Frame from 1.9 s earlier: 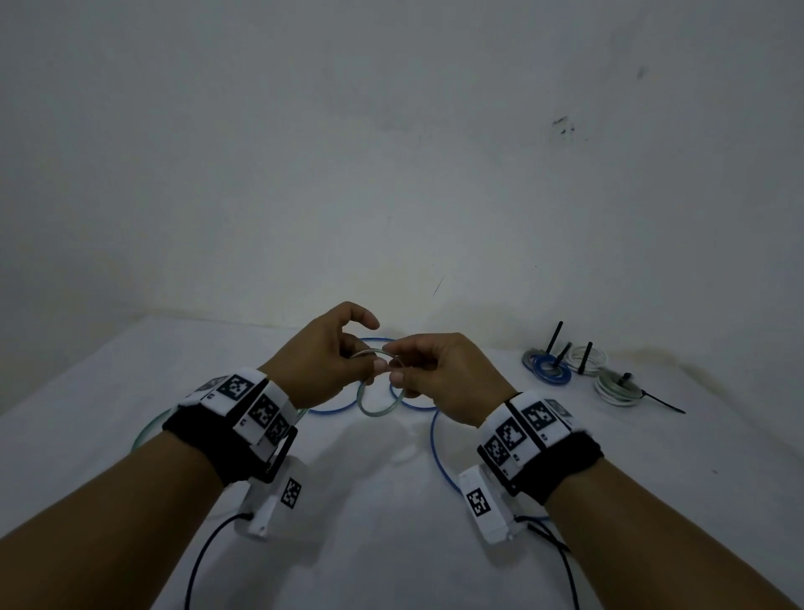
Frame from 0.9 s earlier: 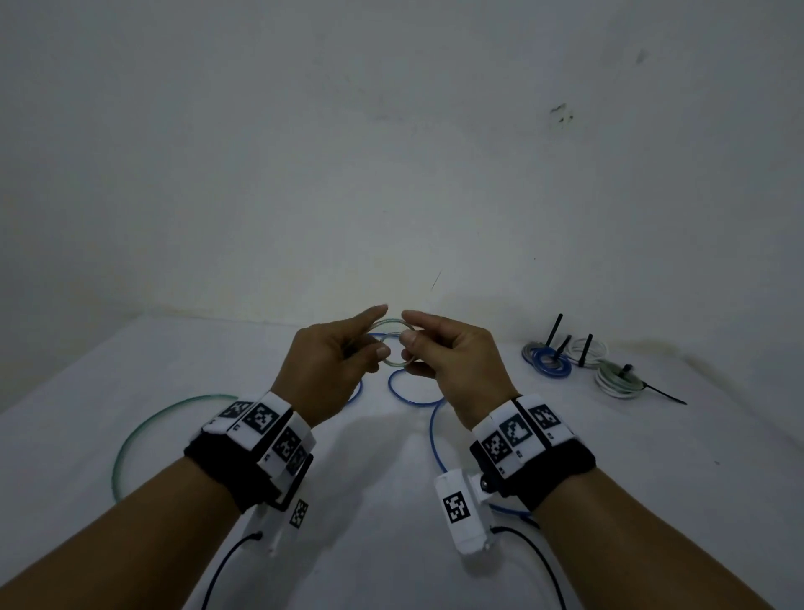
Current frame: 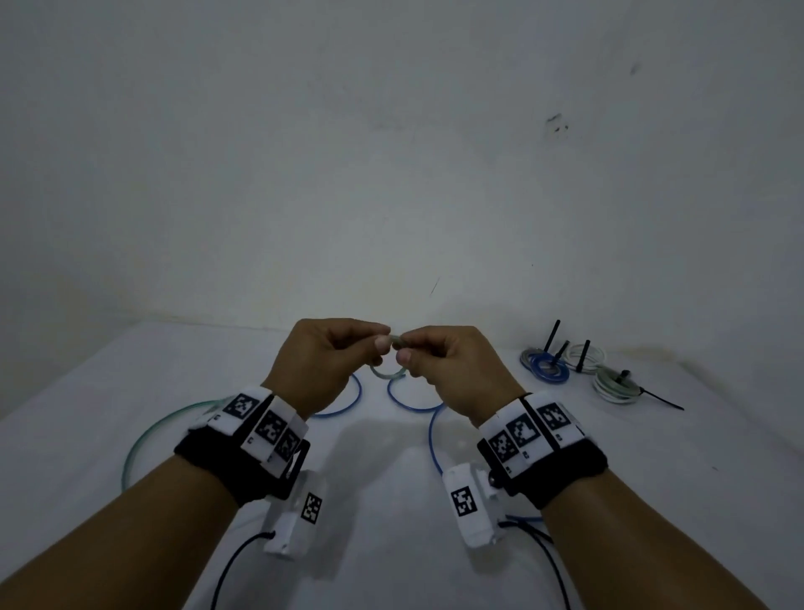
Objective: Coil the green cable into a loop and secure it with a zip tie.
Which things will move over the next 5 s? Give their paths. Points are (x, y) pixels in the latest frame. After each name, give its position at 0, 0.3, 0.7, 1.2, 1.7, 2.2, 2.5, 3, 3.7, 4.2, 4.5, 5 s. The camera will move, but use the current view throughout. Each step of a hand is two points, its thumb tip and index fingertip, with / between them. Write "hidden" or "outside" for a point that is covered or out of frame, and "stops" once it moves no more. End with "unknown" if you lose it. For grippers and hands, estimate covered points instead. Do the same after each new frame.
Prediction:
green cable: (391, 356) (386, 345) (390, 341) (380, 352) (386, 320) (385, 345) (389, 327) (383, 347) (388, 322) (388, 340) (386, 324) (388, 346)
left hand: (384, 338)/(388, 329) (373, 330)/(381, 334) (384, 328)/(391, 322) (374, 341)/(374, 348) (368, 321)/(378, 313) (380, 333)/(388, 333) (369, 325)/(378, 318) (373, 335)/(380, 342) (371, 323)/(383, 316) (374, 330)/(379, 322) (370, 323)/(376, 309) (378, 334)/(384, 327)
right hand: (402, 351)/(395, 342) (398, 348)/(393, 335) (403, 331)/(396, 326) (388, 351)/(382, 332) (401, 331)/(398, 326) (397, 339)/(394, 335) (408, 333)/(401, 332) (397, 343)/(393, 326) (402, 332)/(394, 328) (404, 337)/(398, 328) (401, 333)/(396, 326) (404, 341)/(399, 336)

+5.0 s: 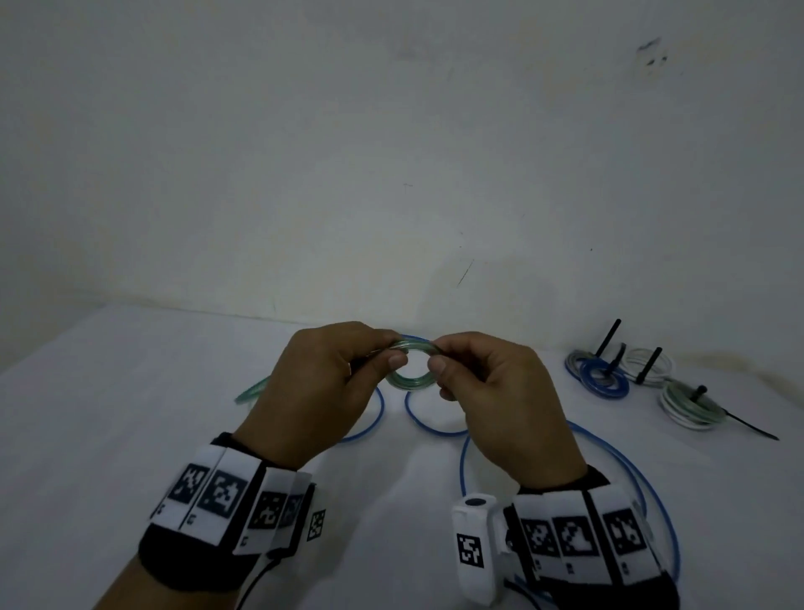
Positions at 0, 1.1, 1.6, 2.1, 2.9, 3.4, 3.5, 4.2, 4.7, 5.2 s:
green cable: (413, 365) (422, 346) (411, 369) (398, 350) (402, 365) (417, 333) (408, 343) (401, 354) (418, 368) (406, 354)
left hand: (401, 349)/(408, 336) (397, 341)/(410, 323) (404, 345)/(410, 334) (386, 331)/(391, 324) (393, 341)/(400, 334) (397, 331)/(417, 325) (387, 328)/(400, 338) (380, 329)/(397, 332) (399, 343)/(411, 327) (390, 337)/(392, 315)
right hand: (436, 357)/(429, 350) (446, 349)/(437, 341) (430, 356)/(422, 345) (425, 354)/(420, 336) (423, 354)/(414, 335) (442, 343)/(429, 330) (431, 350)/(425, 331) (424, 356)/(416, 341) (439, 356)/(428, 343) (425, 351)/(421, 331)

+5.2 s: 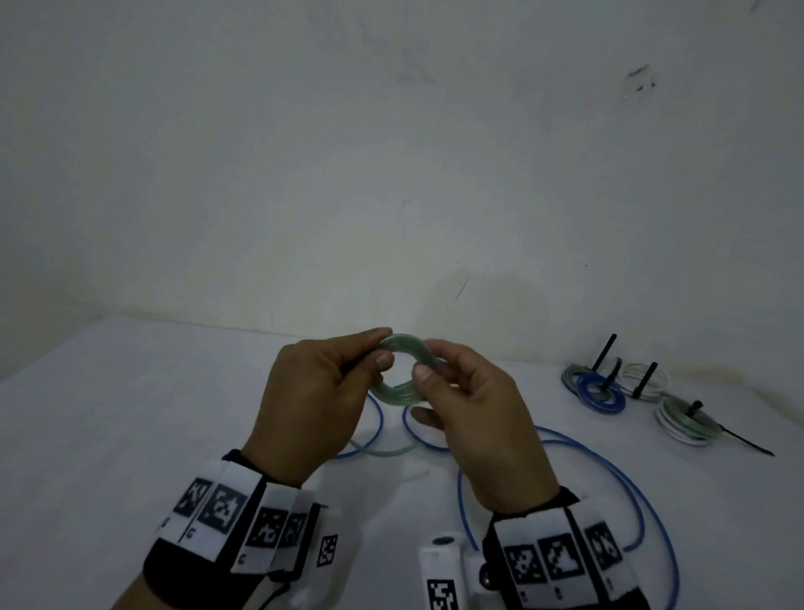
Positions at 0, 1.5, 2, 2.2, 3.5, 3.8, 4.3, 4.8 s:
green cable: (403, 370) (431, 353) (399, 399) (408, 379) (507, 488) outside outside outside
black zip tie: hidden hidden hidden hidden hidden outside outside (720, 599)
left hand: (388, 353)/(390, 331) (397, 365)/(414, 350) (397, 370)/(402, 356) (395, 352)/(394, 335) (489, 432)/(493, 476) (623, 532)/(623, 591) (657, 592)/outside (643, 583)/outside
right hand: (423, 367)/(418, 347) (450, 355)/(448, 345) (410, 380)/(401, 370) (429, 363)/(419, 357) (544, 437)/(524, 459) (740, 592)/outside outside (735, 543)/(758, 564)

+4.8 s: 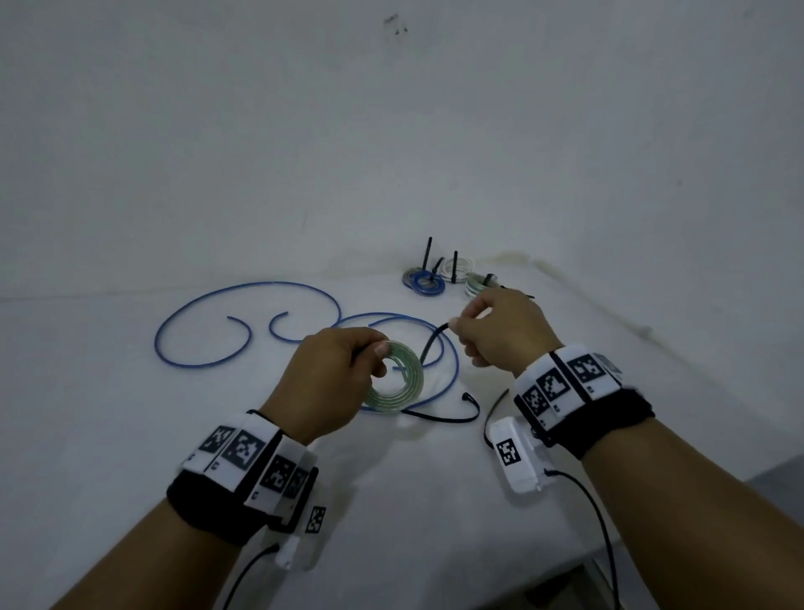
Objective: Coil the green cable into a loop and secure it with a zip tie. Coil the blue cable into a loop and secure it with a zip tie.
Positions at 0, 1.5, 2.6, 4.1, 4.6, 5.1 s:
green cable: (391, 376) (239, 320) (257, 364) (263, 358) (304, 343) (414, 294)
black zip tie: (431, 341) (231, 307) (264, 339) (273, 299) (314, 281) (437, 266)
left hand: (385, 339)/(395, 357) (224, 289)/(240, 289) (257, 332)/(273, 325) (259, 322)/(264, 337) (300, 300)/(307, 326) (372, 350)/(355, 325)
right hand: (451, 319)/(463, 327) (250, 299)/(242, 328) (270, 307)/(266, 314) (309, 273)/(308, 266) (310, 361)/(307, 351) (418, 315)/(427, 321)

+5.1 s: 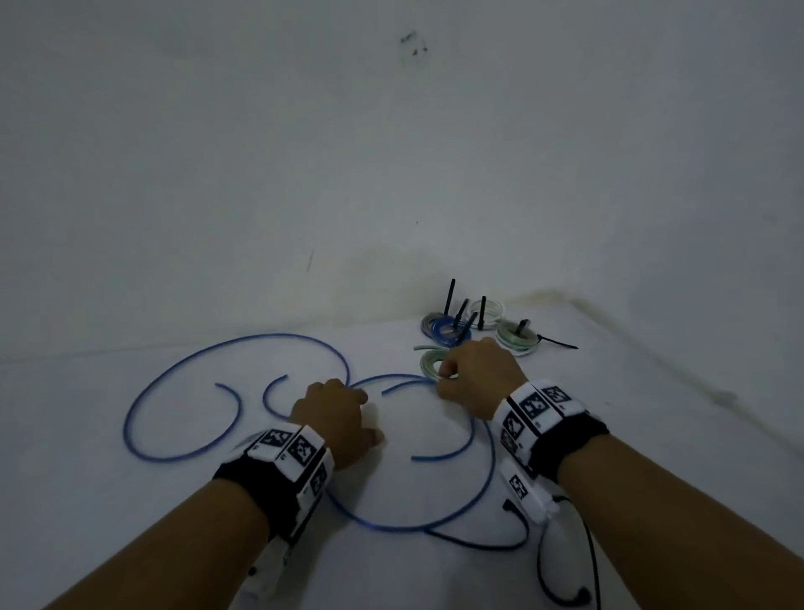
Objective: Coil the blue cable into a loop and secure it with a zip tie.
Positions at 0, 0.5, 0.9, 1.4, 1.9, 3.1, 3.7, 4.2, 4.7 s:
green cable: (438, 365) (456, 341) (457, 344) stops
black zip tie: (466, 330) (491, 312) (485, 320) stops
blue cable: (239, 338) (239, 338) (239, 338) (229, 342) (229, 343) (211, 322) (209, 315) (128, 366) (254, 321)
left hand: (385, 435)/(365, 396) (387, 438)/(372, 399) (336, 381)/(325, 372) (128, 427)/(116, 443) (147, 371)/(165, 370) (116, 404)/(84, 349) (69, 332)/(85, 327) (240, 381)/(255, 353) (171, 345)/(196, 334)
right hand: (442, 388)/(454, 393) (464, 349)/(473, 353) (397, 350)/(412, 357) (290, 378)/(308, 383) (227, 339)/(233, 340) (287, 335)/(277, 348) (292, 341)/(305, 362) (261, 372)/(264, 389) (295, 357)/(295, 364)

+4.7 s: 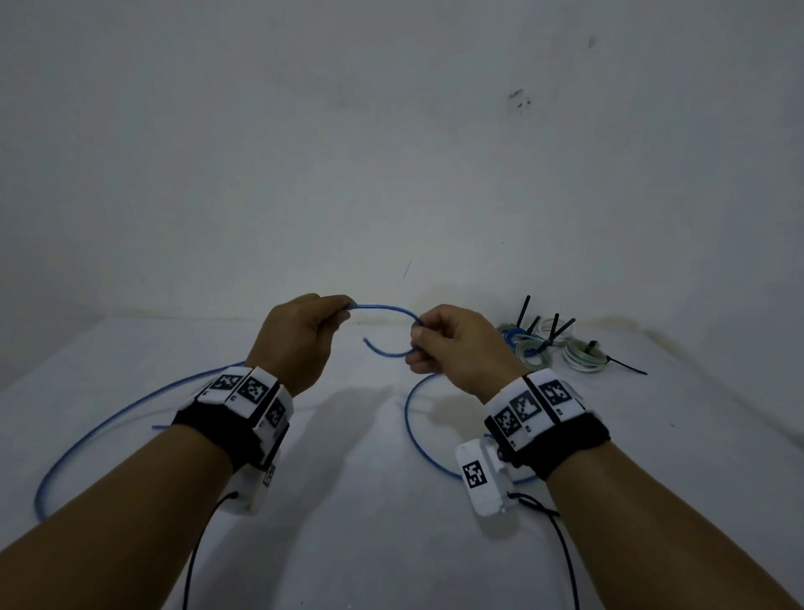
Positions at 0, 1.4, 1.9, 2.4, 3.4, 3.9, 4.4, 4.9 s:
blue cable: (368, 307) (381, 353) (372, 361) (374, 332) (371, 348) (369, 351) (364, 358) (364, 341)
left hand: (337, 309)/(350, 305) (382, 368)/(380, 318) (368, 342)/(385, 334) (357, 317)/(366, 316) (369, 322)/(375, 326) (364, 322)/(369, 328) (361, 325)/(362, 336) (355, 319)/(363, 321)
right hand: (415, 330)/(414, 335) (390, 339)/(384, 341) (378, 351)/(373, 341) (387, 329)/(384, 324) (387, 330)/(379, 326) (384, 336)/(381, 333) (378, 345)/(376, 346) (385, 334)/(383, 334)

